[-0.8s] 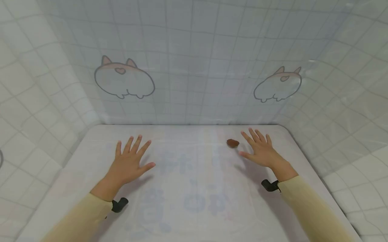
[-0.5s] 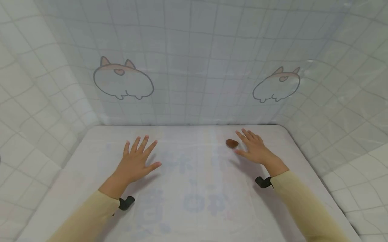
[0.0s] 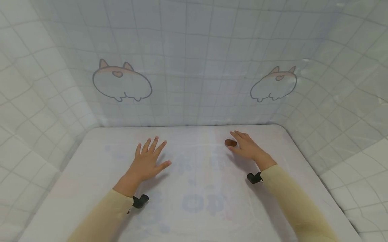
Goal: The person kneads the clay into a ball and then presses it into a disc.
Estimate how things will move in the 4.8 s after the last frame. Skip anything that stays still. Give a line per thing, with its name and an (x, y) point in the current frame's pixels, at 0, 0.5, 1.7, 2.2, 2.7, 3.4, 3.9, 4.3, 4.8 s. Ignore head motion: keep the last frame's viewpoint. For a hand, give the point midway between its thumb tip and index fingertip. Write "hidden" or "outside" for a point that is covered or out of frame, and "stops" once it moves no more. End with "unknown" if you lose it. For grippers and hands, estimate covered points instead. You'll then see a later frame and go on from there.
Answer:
lump of brown clay: (230, 143) (230, 143) (209, 145) (199, 152) (192, 156) (192, 159) (194, 159) (191, 162) (195, 162)
right hand: (225, 140) (223, 143) (202, 146) (192, 152) (185, 156) (199, 128) (199, 127) (191, 136) (198, 133)

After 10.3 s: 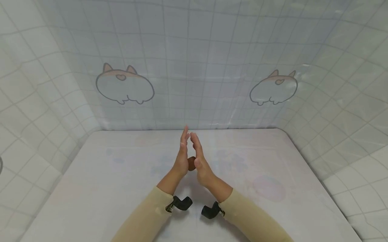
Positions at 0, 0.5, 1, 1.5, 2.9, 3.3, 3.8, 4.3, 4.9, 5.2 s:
lump of brown clay: (192, 163) (197, 162) (195, 161) (193, 163) (194, 161) (193, 163) (198, 165) (199, 164) (197, 167) (195, 166)
left hand: (179, 135) (187, 141) (182, 137) (180, 133) (178, 133) (179, 132) (190, 140) (187, 144) (183, 140) (179, 137)
right hand: (191, 146) (200, 134) (195, 137) (194, 143) (192, 141) (193, 145) (198, 138) (197, 134) (193, 144) (195, 144)

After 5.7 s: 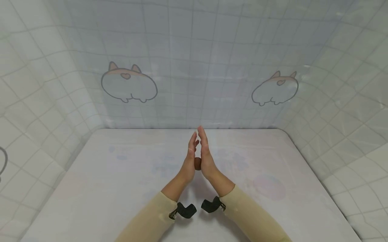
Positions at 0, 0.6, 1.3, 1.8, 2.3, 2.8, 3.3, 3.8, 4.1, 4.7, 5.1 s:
left hand: (187, 139) (177, 135) (191, 141) (192, 142) (179, 134) (177, 132) (189, 141) (188, 141) (185, 138) stops
right hand: (198, 135) (191, 139) (204, 136) (203, 131) (193, 140) (193, 143) (199, 136) (198, 132) (196, 134) (192, 142) (196, 140)

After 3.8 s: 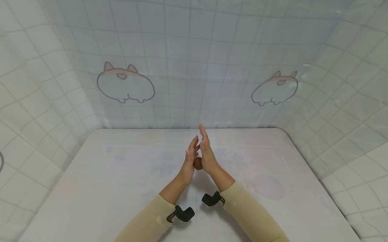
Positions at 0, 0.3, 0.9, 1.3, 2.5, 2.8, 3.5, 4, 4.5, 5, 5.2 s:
left hand: (186, 142) (183, 139) (181, 134) (182, 136) (178, 132) (180, 134) (187, 142) (184, 139) (183, 135) (186, 141) (187, 143)
right hand: (196, 133) (194, 135) (190, 143) (193, 141) (188, 144) (192, 144) (199, 134) (194, 139) (193, 144) (198, 140) (199, 136)

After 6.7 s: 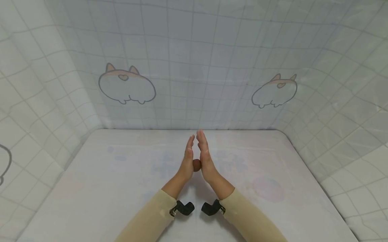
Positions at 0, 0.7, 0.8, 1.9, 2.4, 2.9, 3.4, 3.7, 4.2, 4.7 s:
right hand: (199, 141) (198, 136) (197, 137) (199, 141) (200, 138) (192, 147) (197, 146) (201, 139) (197, 138) (193, 147)

